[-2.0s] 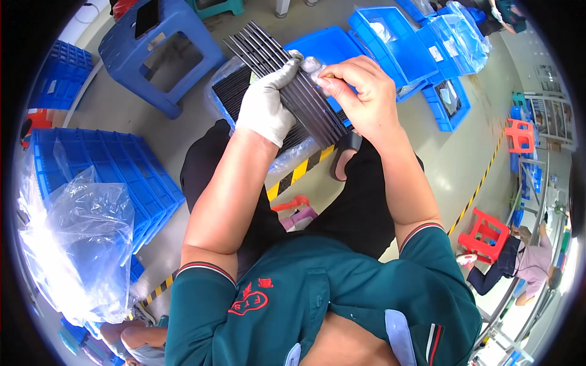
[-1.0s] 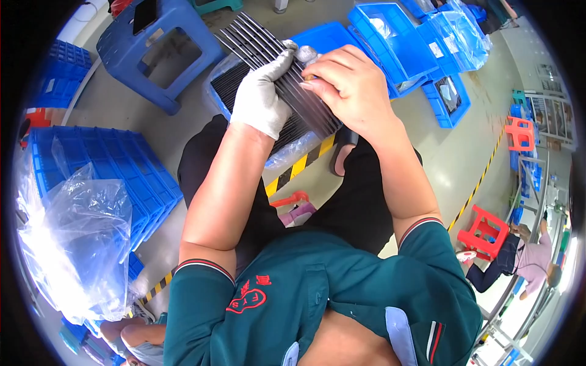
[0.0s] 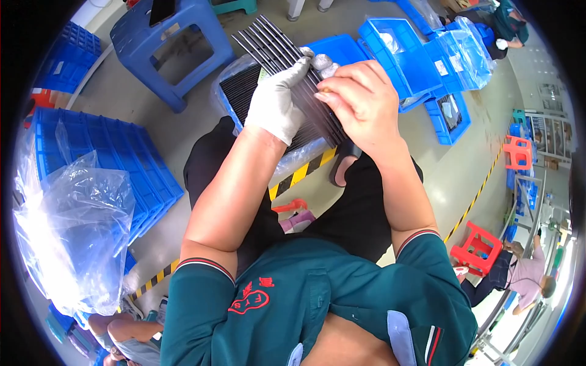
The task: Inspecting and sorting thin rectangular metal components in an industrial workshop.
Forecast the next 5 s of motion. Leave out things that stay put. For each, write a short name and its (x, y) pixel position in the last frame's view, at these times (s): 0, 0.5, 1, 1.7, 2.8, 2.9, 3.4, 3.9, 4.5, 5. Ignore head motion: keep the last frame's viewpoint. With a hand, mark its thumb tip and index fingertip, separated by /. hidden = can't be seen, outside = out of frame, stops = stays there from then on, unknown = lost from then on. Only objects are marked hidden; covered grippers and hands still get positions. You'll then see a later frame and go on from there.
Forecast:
bundle of thin black metal strips: (295, 81) (292, 81) (294, 79) (293, 81) (294, 84) (297, 84) (305, 83) (312, 80) stops
small metal pin tool with yellow handle: (325, 91) (327, 86) (324, 93) (317, 97) (312, 101) (311, 99) (314, 99) hidden hidden hidden
right hand: (324, 94)/(326, 87) (326, 92)/(327, 83) (326, 96)/(327, 89) (319, 101)/(322, 93) (314, 105)/(316, 98) (315, 104)/(318, 97) (320, 102)/(323, 95) (324, 101)/(325, 100) (326, 93)/(335, 90) (314, 105)/(324, 100)

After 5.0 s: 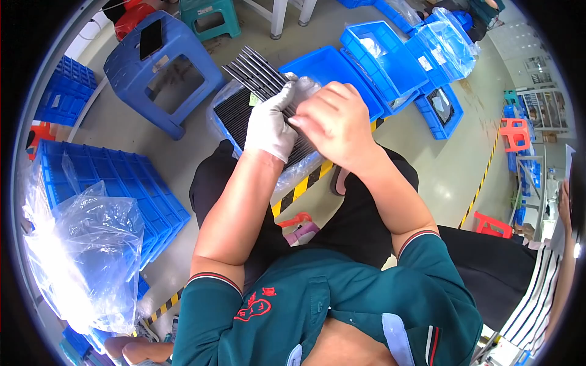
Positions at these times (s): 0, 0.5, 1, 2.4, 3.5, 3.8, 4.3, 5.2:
bundle of thin black metal strips: (281, 102) (291, 103) (332, 82) (353, 114) (348, 118) stops
bundle of thin black metal strips: hidden hidden hidden hidden (285, 155) (282, 152) (273, 150) (302, 110)
small metal pin tool with yellow handle: hidden hidden (397, 171) (426, 179) (396, 165) (395, 166) (394, 166) (370, 114)
left hand: (289, 84)/(292, 79) (296, 85)/(301, 82) (338, 74)/(338, 72) (350, 124)/(349, 115) (281, 160)/(281, 143) (278, 144)/(277, 142) (278, 152)/(276, 149) (282, 81)/(294, 72)
right hand: (298, 121)/(306, 115) (327, 97)/(337, 95) (399, 171)/(407, 168) (426, 180)/(428, 180) (394, 167)/(401, 162) (393, 169)/(401, 162) (393, 168)/(400, 162) (383, 121)/(377, 116)

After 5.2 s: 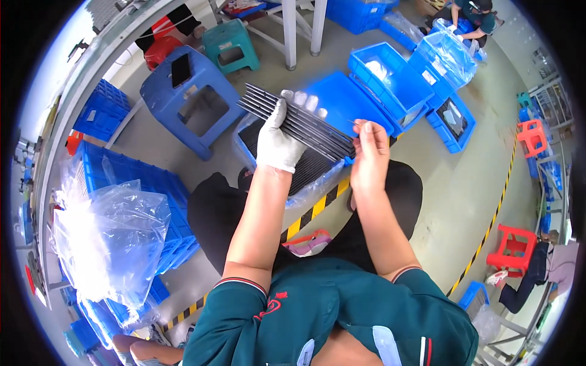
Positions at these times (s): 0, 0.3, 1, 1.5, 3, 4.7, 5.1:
bundle of thin black metal strips: (298, 124) (288, 114) (298, 132) (315, 145) (315, 148) (313, 145) (305, 141)
small metal pin tool with yellow handle: (357, 123) (339, 110) (328, 84) hidden hidden hidden hidden
left hand: (281, 102)/(289, 95) (291, 97)/(294, 86) (303, 122)/(313, 111) (322, 142)/(336, 134) (325, 147)/(339, 136) (322, 138)/(331, 131) (318, 136)/(325, 126)
right hand: (369, 126)/(364, 124) (354, 113)/(347, 111) (331, 84)/(327, 79) (307, 108)/(309, 105) (314, 103)/(311, 98) (312, 106)/(311, 100) (336, 86)/(329, 84)

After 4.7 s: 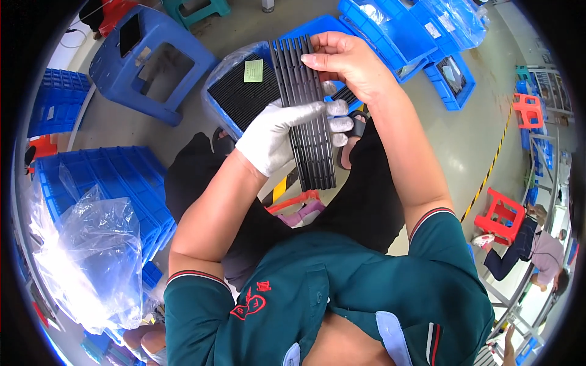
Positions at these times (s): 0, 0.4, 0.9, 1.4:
bundle of thin black metal strips: (307, 112) (297, 109) (290, 103) (285, 102)
small metal pin tool with yellow handle: hidden hidden (311, 66) (294, 82)
left hand: (321, 105)/(331, 93) (316, 103)/(323, 87) (310, 99)/(314, 81) (305, 97)/(307, 85)
right hand: (304, 58)/(301, 50) (340, 34)/(329, 30) (317, 62)/(312, 57) (300, 81)/(300, 73)

